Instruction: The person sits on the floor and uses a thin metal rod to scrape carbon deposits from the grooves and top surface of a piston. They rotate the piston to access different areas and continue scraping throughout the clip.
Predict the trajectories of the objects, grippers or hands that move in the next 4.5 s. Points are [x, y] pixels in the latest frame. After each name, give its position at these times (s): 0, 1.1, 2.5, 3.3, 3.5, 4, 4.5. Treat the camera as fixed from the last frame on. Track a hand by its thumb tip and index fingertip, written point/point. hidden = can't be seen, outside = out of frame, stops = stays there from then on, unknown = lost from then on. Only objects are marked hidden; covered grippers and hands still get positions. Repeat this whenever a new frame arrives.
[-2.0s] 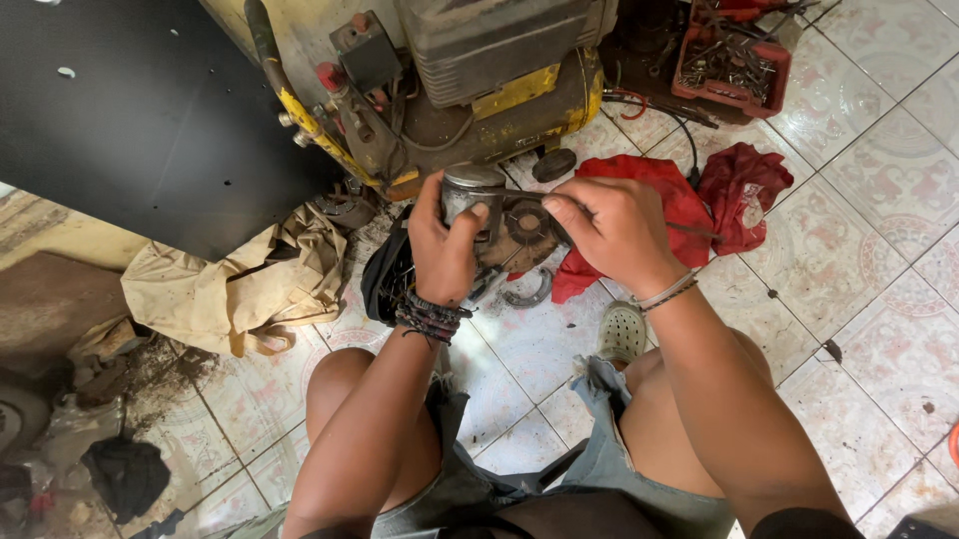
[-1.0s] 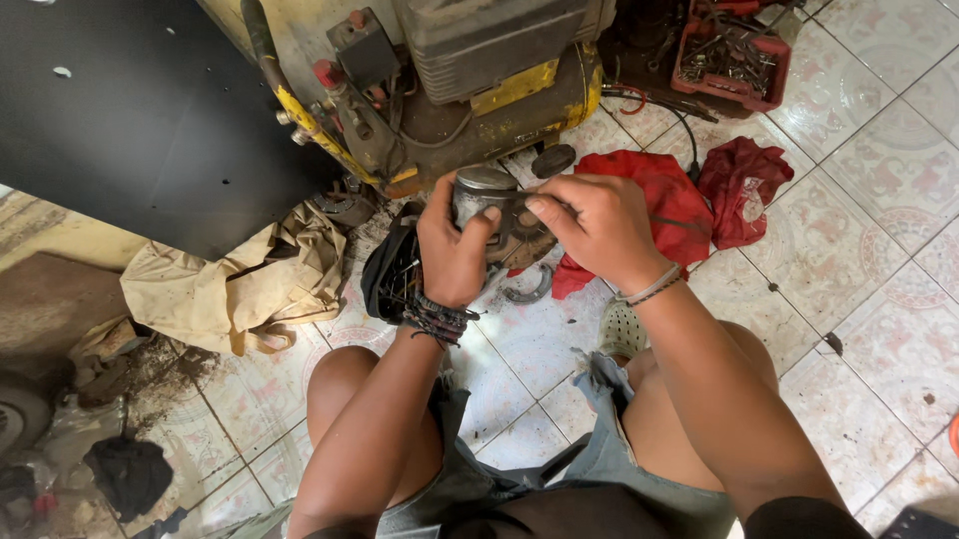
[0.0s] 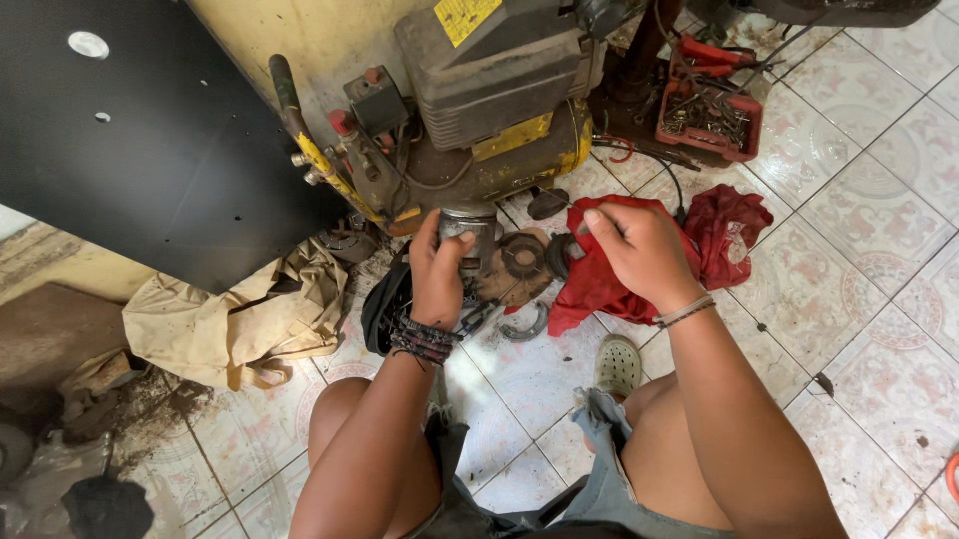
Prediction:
grey metal piston: [468, 234] [485, 234] [456, 222] [499, 225] [508, 228] [481, 226] [492, 235]
thin flat metal scraping rod: [578, 229] [537, 234] [546, 232] [559, 224] [555, 228] [554, 223] [541, 231]
left hand: [469, 226]/[436, 204] [498, 244]/[475, 195] [468, 225]/[436, 183] [490, 230]/[499, 195] [500, 237]/[506, 198] [498, 218]/[473, 193] [505, 231]/[487, 205]
right hand: [593, 218]/[592, 239] [544, 235]/[552, 256] [558, 234]/[567, 249] [568, 222]/[576, 253] [566, 223]/[574, 246] [565, 218]/[563, 246] [539, 231]/[547, 232]

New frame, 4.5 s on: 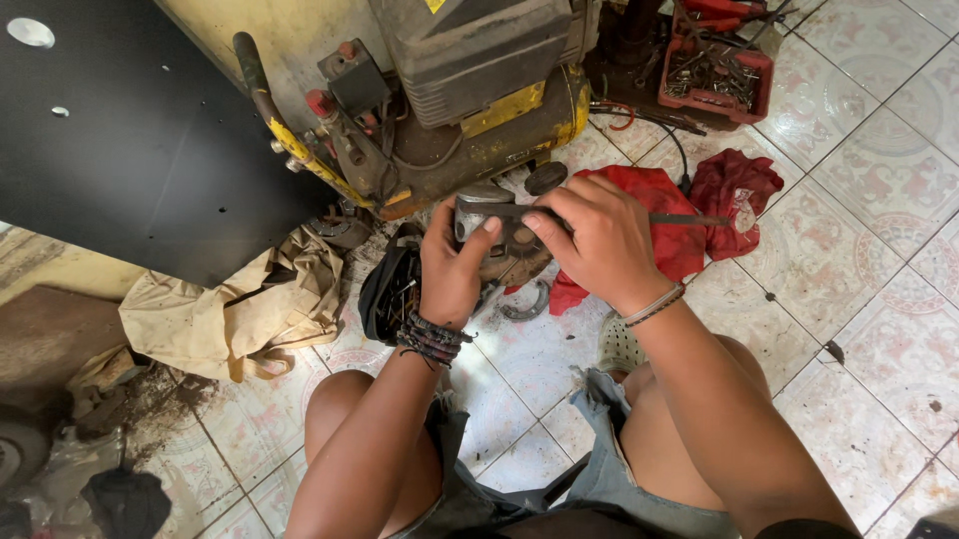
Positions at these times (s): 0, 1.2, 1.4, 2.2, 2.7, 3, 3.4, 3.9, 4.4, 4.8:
grey metal piston: [481, 219] [484, 212] [472, 218] [467, 216] [479, 222] [480, 228] [479, 220] [479, 219] [483, 223] [458, 217]
thin flat metal scraping rod: [532, 213] [531, 211] [529, 212] [558, 196] [538, 212] [550, 214] [545, 213] [539, 212] stops
left hand: [494, 214]/[476, 185] [489, 213]/[484, 179] [478, 217]/[475, 190] [455, 206]/[467, 177] [494, 222]/[501, 196] [486, 227]/[498, 197] [495, 217]/[494, 210] [503, 219]/[485, 191] [495, 225]/[485, 202] [462, 219]/[451, 195]
right hand: [529, 214]/[539, 214] [533, 206]/[535, 218] [533, 212]/[537, 225] [569, 195]/[576, 226] [545, 209]/[547, 228] [556, 210]/[559, 223] [557, 211]/[565, 236] [550, 210]/[560, 234] [539, 214]/[547, 235] [548, 208]/[554, 224]

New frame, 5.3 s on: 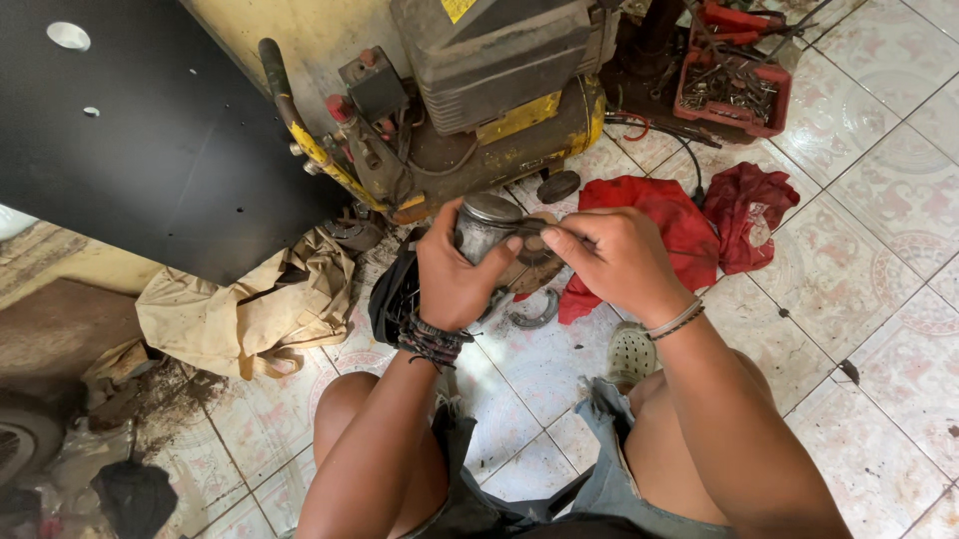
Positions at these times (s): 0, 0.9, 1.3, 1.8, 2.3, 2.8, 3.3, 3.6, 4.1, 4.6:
grey metal piston: [487, 228] [467, 224] [489, 229] [468, 225] [477, 225] [479, 234] [495, 239] [492, 239] [481, 237] [480, 232]
thin flat metal scraping rod: [539, 226] [546, 228] [534, 231] [557, 213] [550, 225] [554, 225] [542, 230] [540, 226] [560, 227] [560, 227]
left hand: [518, 238]/[490, 202] [494, 227]/[459, 187] [522, 239]/[480, 192] [494, 225]/[468, 189] [497, 230]/[478, 193] [491, 230]/[485, 197] [512, 244]/[508, 222] [502, 237]/[507, 225] [477, 237]/[503, 225] [485, 235]/[488, 222]
right hand: [548, 228]/[562, 256] [558, 226]/[566, 248] [536, 228]/[548, 252] [566, 214]/[581, 234] [559, 221]/[567, 246] [563, 224]/[572, 251] [543, 227]/[553, 252] [541, 220]/[551, 247] [574, 222]/[589, 254] [573, 224]/[584, 250]

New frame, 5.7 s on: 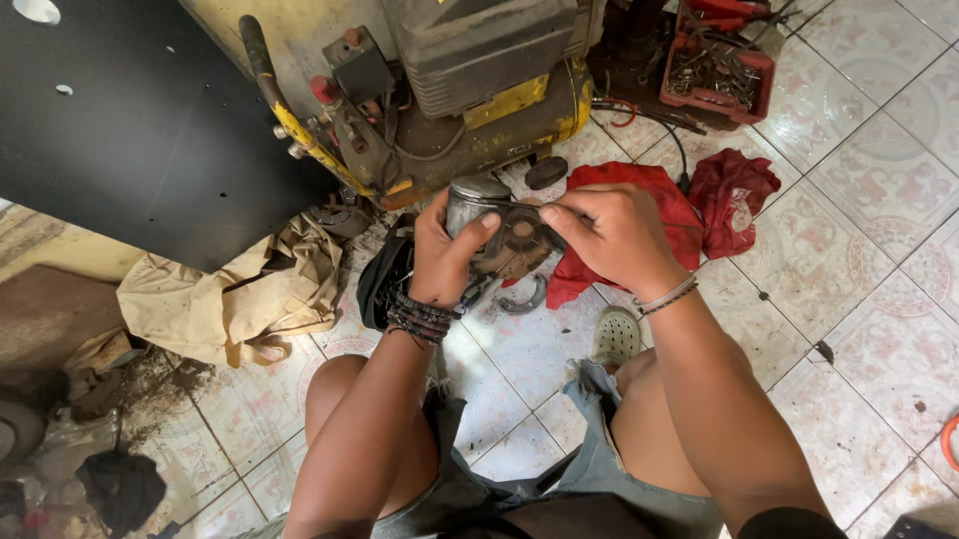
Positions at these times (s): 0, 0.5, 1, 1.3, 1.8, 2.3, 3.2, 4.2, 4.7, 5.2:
grey metal piston: [477, 210] [494, 220] [451, 208] [462, 210] [474, 216] [495, 220] [466, 212] [484, 220] [496, 226] [479, 215]
left hand: [492, 208]/[483, 178] [514, 223]/[506, 195] [465, 206]/[461, 168] [471, 210]/[470, 170] [487, 218]/[490, 195] [523, 227]/[512, 199] [481, 213]/[473, 178] [500, 221]/[501, 197] [519, 230]/[515, 207] [495, 215]/[489, 189]

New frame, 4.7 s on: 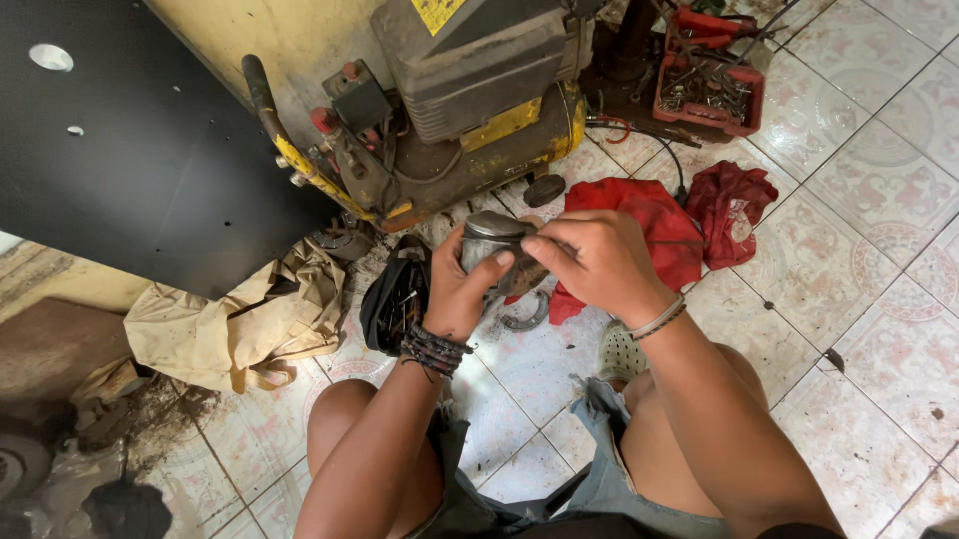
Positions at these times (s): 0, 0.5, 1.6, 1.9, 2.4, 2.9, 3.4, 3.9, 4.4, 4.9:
grey metal piston: [491, 246] [475, 235] [467, 230] [471, 232] [477, 241] [490, 238] [483, 237] [478, 234] [493, 242] [473, 236]
thin flat metal scraping rod: [523, 237] [535, 228] [545, 226] [545, 226] [545, 230] [535, 225] [535, 232] [535, 229] [527, 236] [538, 228]
left hand: [514, 249]/[510, 227] [491, 235]/[484, 209] [475, 230]/[471, 196] [480, 235]/[485, 214] [479, 235]/[491, 228] [508, 235]/[504, 219] [508, 238]/[497, 213] [495, 237]/[487, 213] [510, 249]/[504, 220] [484, 236]/[487, 216]
right hand: [529, 234]/[537, 251] [542, 230]/[559, 255] [553, 225]/[575, 256] [555, 228]/[574, 255] [553, 230]/[574, 255] [540, 223]/[567, 257] [542, 229]/[572, 260] [543, 229]/[566, 252] [533, 234]/[551, 259] [547, 227]/[575, 256]

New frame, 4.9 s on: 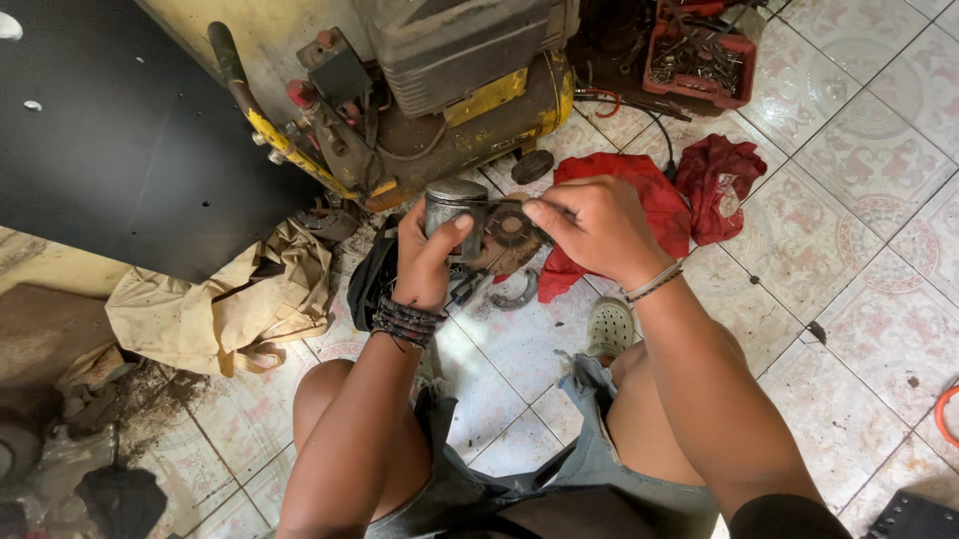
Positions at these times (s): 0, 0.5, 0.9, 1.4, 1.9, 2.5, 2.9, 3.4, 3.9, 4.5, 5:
grey metal piston: [456, 213] [475, 220] [455, 213] [452, 211] [460, 217] [468, 220] [471, 220] [441, 213] [450, 210] [453, 209] [441, 200]
left hand: [467, 212]/[470, 191] [493, 222]/[490, 198] [463, 215]/[462, 196] [459, 213]/[464, 193] [462, 218]/[474, 199] [481, 216]/[479, 200] [489, 226]/[485, 209] [442, 208]/[451, 186] [461, 212]/[465, 188] [484, 221]/[459, 185] [458, 205]/[429, 172]
right hand: [530, 202]/[560, 230] [511, 208]/[531, 235] [529, 200]/[549, 228] [542, 201]/[566, 229] [541, 204]/[559, 228] [530, 201]/[553, 234] [512, 203]/[543, 230] [543, 197]/[571, 227] [533, 200]/[564, 231] [544, 209]/[565, 229] [549, 203]/[580, 233]

